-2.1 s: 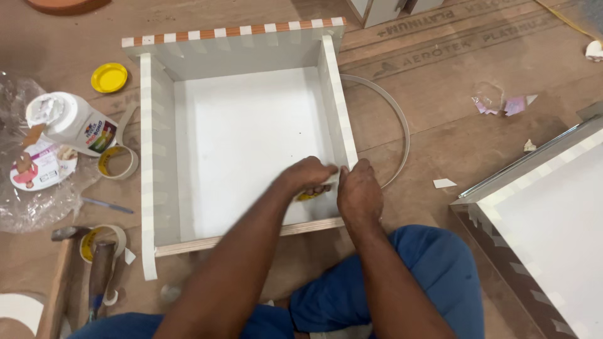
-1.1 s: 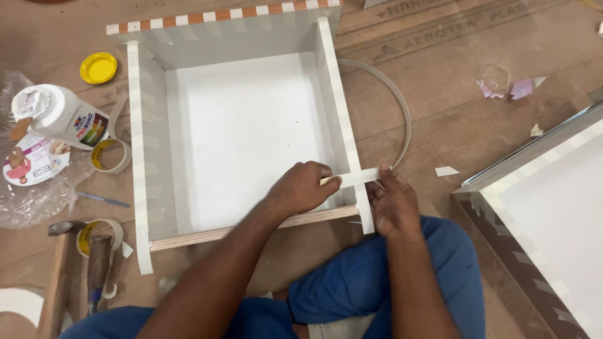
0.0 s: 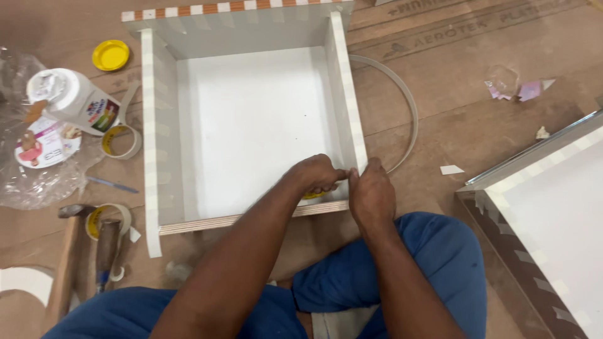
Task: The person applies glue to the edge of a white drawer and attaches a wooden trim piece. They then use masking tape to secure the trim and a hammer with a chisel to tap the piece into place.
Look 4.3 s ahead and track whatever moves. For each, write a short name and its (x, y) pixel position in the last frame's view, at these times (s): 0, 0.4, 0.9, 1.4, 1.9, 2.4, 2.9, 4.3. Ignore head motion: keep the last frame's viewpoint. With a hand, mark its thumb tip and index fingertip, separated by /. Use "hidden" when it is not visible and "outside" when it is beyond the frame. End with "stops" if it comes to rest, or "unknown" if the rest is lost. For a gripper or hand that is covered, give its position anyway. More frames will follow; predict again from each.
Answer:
masking tape roll with yellow core: (316, 193) (317, 195) (360, 173) (333, 185) hidden hidden hidden (295, 164)
glue-coated orange spreader strip: (40, 106) (40, 106) (40, 106) (40, 106) (40, 106) (40, 106) (40, 106) (49, 74)
left hand: (349, 174)/(328, 190) (335, 180)/(319, 187) (361, 188)/(367, 174) (341, 187)/(334, 185) (341, 196)/(313, 199) (347, 187)/(323, 188) (330, 186)/(327, 183) (35, 77)/(32, 74)
right hand: (352, 168)/(367, 168) (344, 177)/(360, 174) (379, 176)/(375, 166) (379, 176)/(373, 179) (354, 186)/(349, 185) (351, 182)/(368, 179) (345, 187)/(367, 170) (281, 190)/(293, 184)

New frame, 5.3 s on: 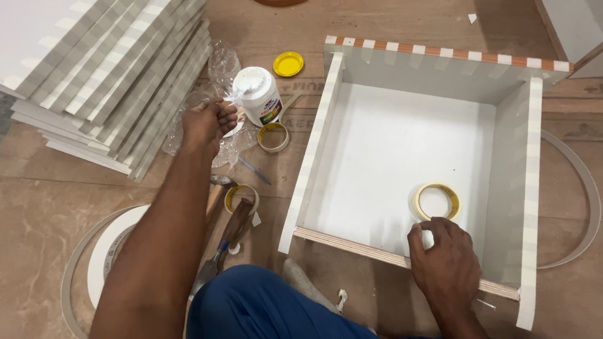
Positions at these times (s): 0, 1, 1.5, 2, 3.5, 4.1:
glue-coated orange spreader strip: (235, 97) (232, 106) (261, 162) (295, 251) (301, 255) (297, 252)
left hand: (218, 106)/(222, 100) (236, 118)/(229, 108) (247, 177)/(261, 179) (298, 264)/(288, 247) (298, 271)/(292, 253) (295, 266)/(289, 249)
right hand: (416, 228)/(424, 228) (415, 232)/(422, 233) (371, 231)/(387, 228) (407, 238)/(404, 232) (404, 248)/(403, 242) (401, 249)/(402, 244)

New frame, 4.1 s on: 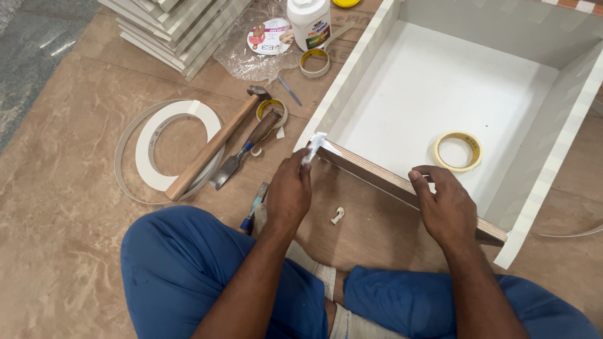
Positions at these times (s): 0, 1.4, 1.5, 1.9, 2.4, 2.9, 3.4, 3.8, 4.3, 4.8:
glue-coated orange spreader strip: (312, 153) (312, 150) (317, 155) (351, 174) (347, 170) (376, 196) (388, 190) (384, 196) (375, 186) (409, 215)
left hand: (307, 165)/(306, 151) (307, 164)/(305, 153) (312, 168)/(311, 157) (348, 192)/(342, 175) (338, 184)/(339, 172) (363, 212)/(364, 195) (376, 205)/(377, 190) (377, 220)/(374, 200) (368, 208)/(366, 193) (400, 236)/(397, 215)
right hand: (413, 173)/(416, 175) (445, 162)/(433, 164) (449, 161)/(434, 164) (457, 161)/(439, 164) (470, 160)/(444, 164) (481, 159)/(453, 161) (508, 156)/(472, 158) (517, 157)/(478, 158) (536, 157)/(493, 157) (559, 158)/(511, 157)

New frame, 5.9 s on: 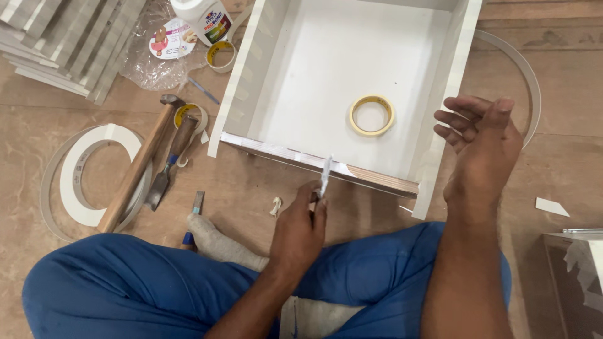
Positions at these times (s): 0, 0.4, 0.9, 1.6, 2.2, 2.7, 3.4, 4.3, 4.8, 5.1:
glue-coated orange spreader strip: (325, 179) (366, 187) (377, 194) (401, 202) (395, 195) (394, 200) (396, 201) (391, 213) (388, 169) (394, 169)
left hand: (324, 201)/(318, 182) (365, 211)/(356, 187) (375, 219)/(370, 196) (390, 228)/(387, 201) (391, 224)/(386, 194) (386, 231)/(383, 203) (382, 232)/(384, 205) (376, 225)/(379, 214) (373, 160)/(368, 171) (370, 171)/(375, 172)
right hand: (512, 100)/(459, 104) (515, 101)/(461, 104) (521, 98)/(464, 102) (528, 97)/(468, 101) (526, 97)/(468, 101) (529, 95)/(467, 99) (529, 94)/(469, 98) (533, 91)/(472, 97) (532, 92)/(476, 95) (535, 91)/(479, 96)

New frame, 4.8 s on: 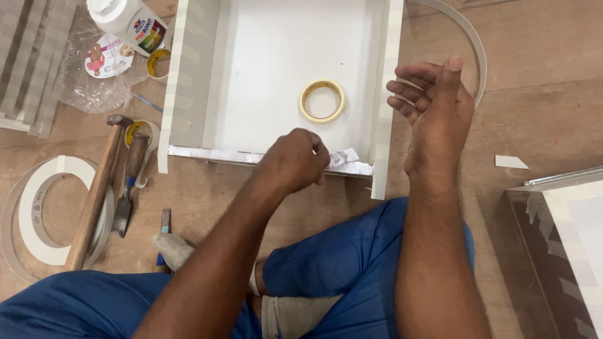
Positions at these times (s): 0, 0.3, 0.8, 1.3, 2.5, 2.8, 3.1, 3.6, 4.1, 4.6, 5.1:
glue-coated orange spreader strip: (339, 158) (344, 158) (349, 176) (350, 180) (352, 185) (353, 185) (348, 189) (324, 171) (305, 166) (359, 189) (350, 181)
left hand: (322, 152)/(321, 164) (321, 164)/(327, 163) (327, 203)/(338, 179) (350, 212)/(343, 185) (347, 216)/(346, 194) (344, 219)/(343, 197) (339, 224)/(338, 200) (323, 206)/(316, 183) (306, 196)/(300, 175) (347, 218)/(348, 197) (336, 211)/(340, 187)

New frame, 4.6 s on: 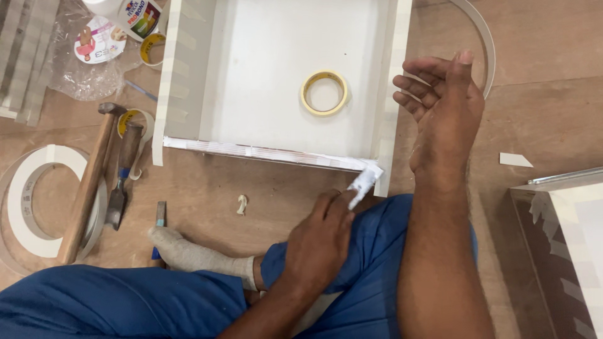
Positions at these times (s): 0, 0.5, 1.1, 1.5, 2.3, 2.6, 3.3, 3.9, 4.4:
glue-coated orange spreader strip: (363, 186) (353, 178) (351, 181) (323, 168) (249, 165) (310, 179) (197, 149) (198, 167) (185, 160)
left hand: (350, 215)/(352, 194) (340, 208)/(343, 184) (341, 215)/(342, 190) (322, 201)/(318, 179) (251, 192)/(244, 169) (304, 209)/(302, 185) (188, 169)/(190, 160) (186, 186)/(189, 179) (184, 177)/(181, 167)
right hand: (470, 54)/(421, 67) (467, 53)/(417, 65) (467, 53)/(416, 64) (469, 50)/(417, 64) (468, 52)/(419, 69) (466, 53)/(416, 68) (462, 56)/(417, 73) (461, 65)/(418, 75) (460, 66)/(418, 76)

